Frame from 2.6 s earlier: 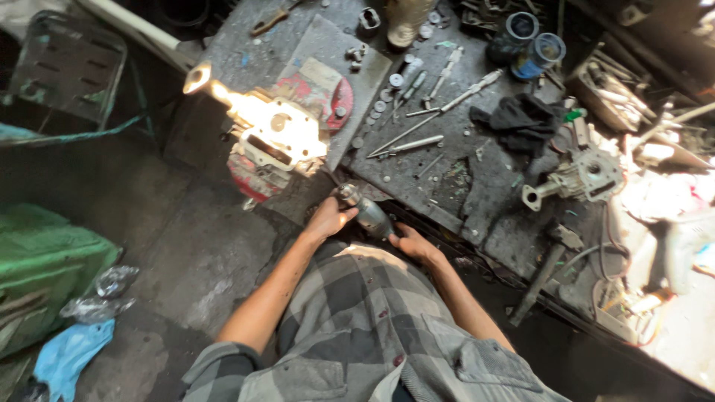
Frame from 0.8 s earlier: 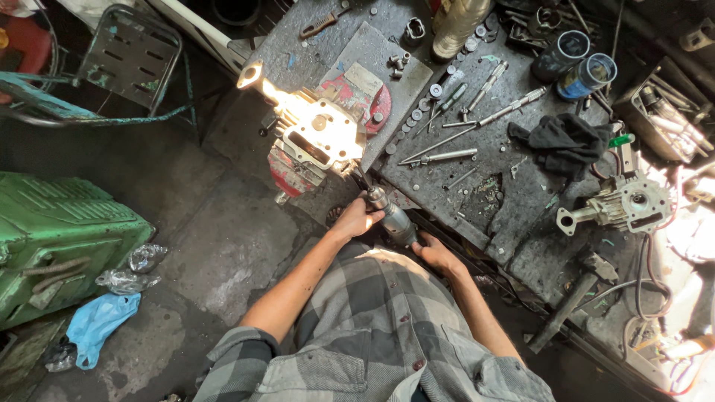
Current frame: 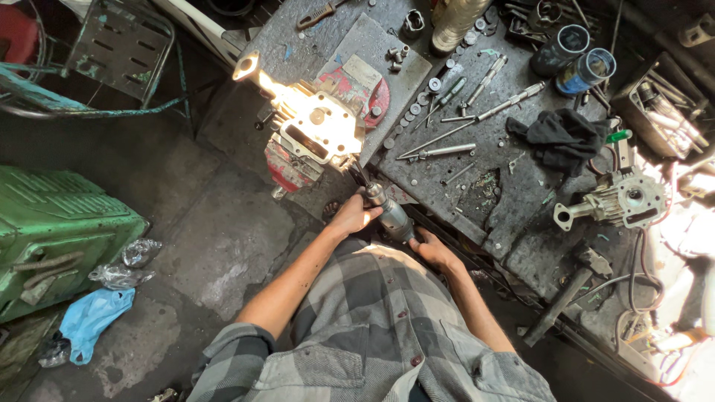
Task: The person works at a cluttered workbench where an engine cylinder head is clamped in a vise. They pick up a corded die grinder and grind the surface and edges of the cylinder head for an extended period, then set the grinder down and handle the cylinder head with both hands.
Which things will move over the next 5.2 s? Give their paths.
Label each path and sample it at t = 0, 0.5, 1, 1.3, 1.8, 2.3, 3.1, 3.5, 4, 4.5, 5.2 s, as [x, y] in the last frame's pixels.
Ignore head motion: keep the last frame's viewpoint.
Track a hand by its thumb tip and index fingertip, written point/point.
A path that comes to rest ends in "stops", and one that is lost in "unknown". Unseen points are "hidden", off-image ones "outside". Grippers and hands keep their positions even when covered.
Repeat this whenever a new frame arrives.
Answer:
grey corded drill-style grinder: [392, 217] [392, 216] [393, 217] [392, 216] [392, 215] [394, 218] [451, 201] [466, 163] [475, 174] stops
left hand: [385, 207]/[381, 196] [385, 207]/[381, 196] [385, 208]/[381, 197] [385, 207]/[380, 194] [384, 207]/[380, 194] [383, 208]/[385, 190] [374, 215]/[381, 209] [347, 200]/[338, 185] [365, 169]/[365, 165] [373, 157]/[383, 151] [373, 172]/[380, 164]
right hand: [404, 236]/[411, 223] [404, 236]/[411, 222] [403, 236]/[411, 221] [404, 236]/[412, 221] [404, 236]/[412, 224] [406, 238]/[416, 225] [435, 250]/[433, 229] [448, 202]/[461, 197] [448, 190]/[461, 196] [371, 144]/[395, 128] [381, 128]/[407, 106]

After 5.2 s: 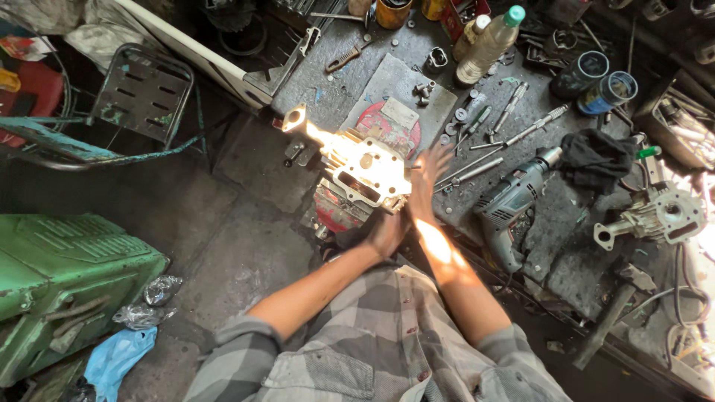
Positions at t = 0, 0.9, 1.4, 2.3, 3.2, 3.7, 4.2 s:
left hand: [405, 202]/[411, 193] [401, 207]/[405, 188] [400, 181]/[419, 170] [406, 177]/[425, 165] [401, 183]/[418, 168] [387, 181]/[414, 170] [387, 193]/[401, 184]
right hand: [415, 162]/[437, 138] [416, 158]/[443, 140] [406, 167]/[432, 148] [402, 169]/[428, 153] [402, 177]/[423, 160] [403, 173]/[429, 152] [410, 164]/[431, 151]

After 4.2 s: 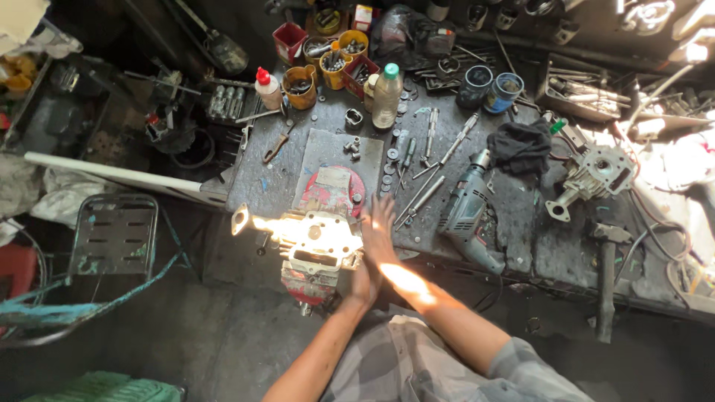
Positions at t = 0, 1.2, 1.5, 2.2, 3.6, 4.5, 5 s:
left hand: [357, 244]/[368, 230] [375, 241]/[380, 233] [375, 246]/[386, 242] [372, 246]/[379, 243] [361, 255]/[367, 242] [357, 250]/[371, 230] [354, 242]/[371, 228]
right hand: [366, 211]/[381, 192] [360, 227]/[375, 198] [366, 225]/[379, 200] [365, 207]/[386, 182] [367, 213]/[387, 185] [359, 220]/[380, 193] [365, 233]/[383, 210]

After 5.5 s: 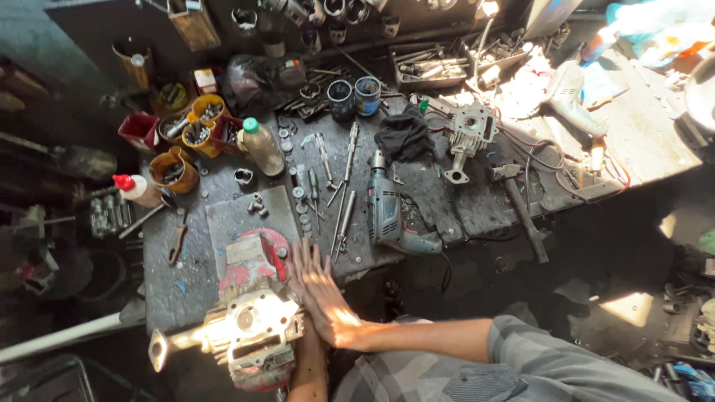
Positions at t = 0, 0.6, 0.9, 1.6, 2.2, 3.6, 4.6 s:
left hand: [297, 278]/[311, 250] [298, 292]/[309, 267] [299, 285]/[311, 259] [307, 288]/[315, 264] [296, 276]/[307, 249] [286, 284]/[302, 255] [309, 297]/[321, 272]
right hand: [296, 292]/[295, 252] [299, 268]/[310, 241] [300, 270]/[307, 243] [295, 252]/[303, 225] [299, 279]/[309, 245] [300, 285]/[299, 251] [297, 261]/[302, 234]

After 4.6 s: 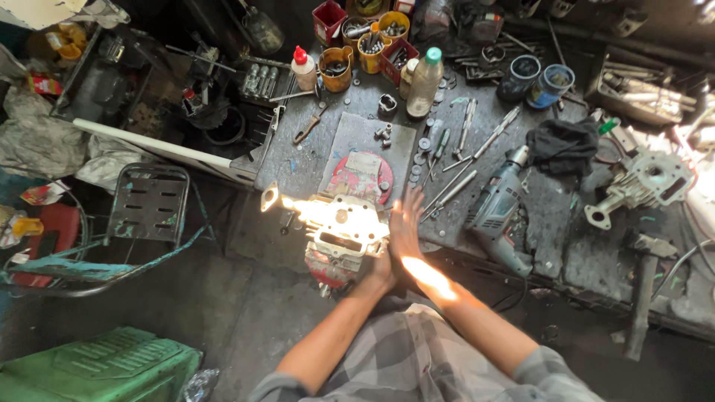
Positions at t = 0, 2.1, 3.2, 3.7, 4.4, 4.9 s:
left hand: [383, 235]/[403, 223] [400, 224]/[410, 203] [384, 230]/[406, 211] [381, 235]/[398, 224] [372, 229]/[398, 214] [382, 217]/[399, 199]
right hand: [394, 200]/[409, 180] [392, 219]/[404, 192] [387, 211]/[399, 190] [389, 207]/[399, 183] [391, 220]/[402, 194] [391, 223]/[405, 200]

